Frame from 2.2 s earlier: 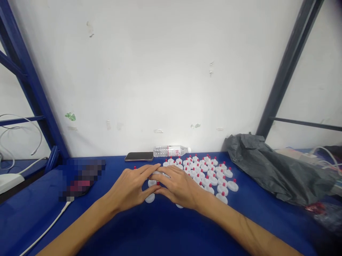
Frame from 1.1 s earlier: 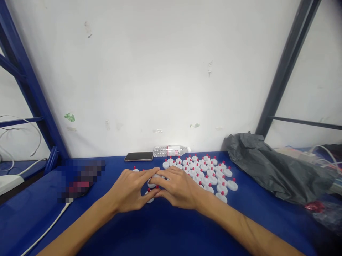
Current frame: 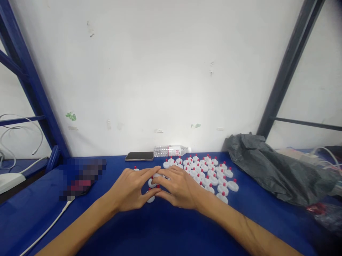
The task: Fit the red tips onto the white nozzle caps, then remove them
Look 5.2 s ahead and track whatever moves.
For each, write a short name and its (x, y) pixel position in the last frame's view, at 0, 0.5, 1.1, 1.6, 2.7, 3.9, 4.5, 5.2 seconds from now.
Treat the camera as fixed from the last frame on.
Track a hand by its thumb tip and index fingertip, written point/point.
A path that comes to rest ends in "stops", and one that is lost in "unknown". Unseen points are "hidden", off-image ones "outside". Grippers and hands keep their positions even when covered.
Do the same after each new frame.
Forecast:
left hand: (157, 188)/(161, 168) (157, 189)/(161, 168) (157, 188)/(161, 166) (157, 186)/(159, 164) (158, 186)/(155, 177) (157, 186)/(156, 174) (157, 187)/(156, 176) (157, 181)/(149, 186)
right hand: (154, 193)/(154, 185) (155, 193)/(155, 184) (155, 192)/(154, 184) (156, 189)/(152, 180) (156, 189)/(154, 180) (156, 188)/(155, 171) (156, 188)/(154, 172) (156, 185)/(154, 178)

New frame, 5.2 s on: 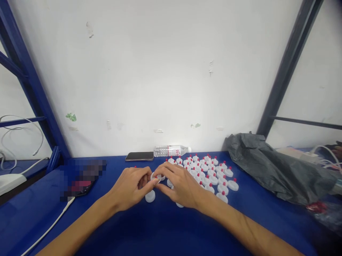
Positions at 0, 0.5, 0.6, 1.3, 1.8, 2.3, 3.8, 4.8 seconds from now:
cluster of white nozzle caps with red tips: (203, 176) (203, 176) (203, 176) (203, 176) (198, 176) (193, 177) (193, 179) (189, 185)
white nozzle cap with red tip: (140, 173) (143, 175) (143, 175) (153, 182) hidden hidden hidden hidden
left hand: (158, 180)/(149, 186) (149, 170)/(144, 179) (146, 167)/(145, 173) (148, 167)/(152, 164) (164, 166)/(166, 161) (162, 165)/(167, 160) (164, 167)/(162, 156) (162, 163)/(161, 155)
right hand: (156, 184)/(154, 178) (160, 181)/(159, 170) (159, 184)/(158, 173) (211, 140)/(206, 146) (214, 149)/(207, 153) (199, 160)/(194, 165) (205, 151)/(193, 153) (193, 165)/(190, 158)

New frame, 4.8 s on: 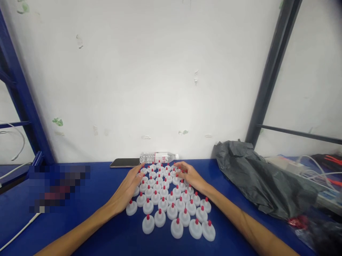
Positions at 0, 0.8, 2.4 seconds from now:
right hand: (177, 173)/(174, 166) (187, 164)/(183, 161) unknown

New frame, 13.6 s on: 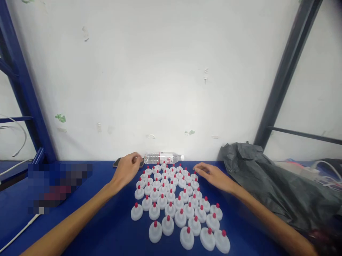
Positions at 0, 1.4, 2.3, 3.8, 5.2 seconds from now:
left hand: (139, 159)/(143, 163) (138, 168)/(142, 170) (138, 166)/(142, 168) (130, 172)/(132, 174) (137, 167)/(141, 166)
right hand: (197, 170)/(195, 170) (202, 168)/(205, 177) (201, 166)/(201, 171) (196, 169)/(196, 169) (195, 171)/(193, 171)

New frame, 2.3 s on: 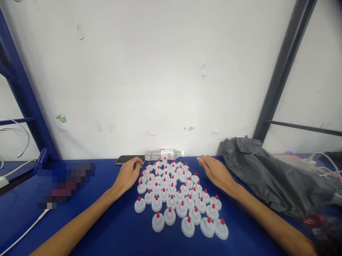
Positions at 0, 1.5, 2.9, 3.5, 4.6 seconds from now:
white nozzle cap: hidden (199, 165) (198, 171) stops
left hand: (140, 163)/(144, 165) (132, 169)/(134, 171) (139, 164)/(142, 163) (166, 194)/(167, 195) (137, 167)/(138, 171)
right hand: (200, 160)/(201, 165) (196, 163)/(196, 164) (194, 165)/(193, 165) (168, 210)/(166, 183) (198, 164)/(200, 166)

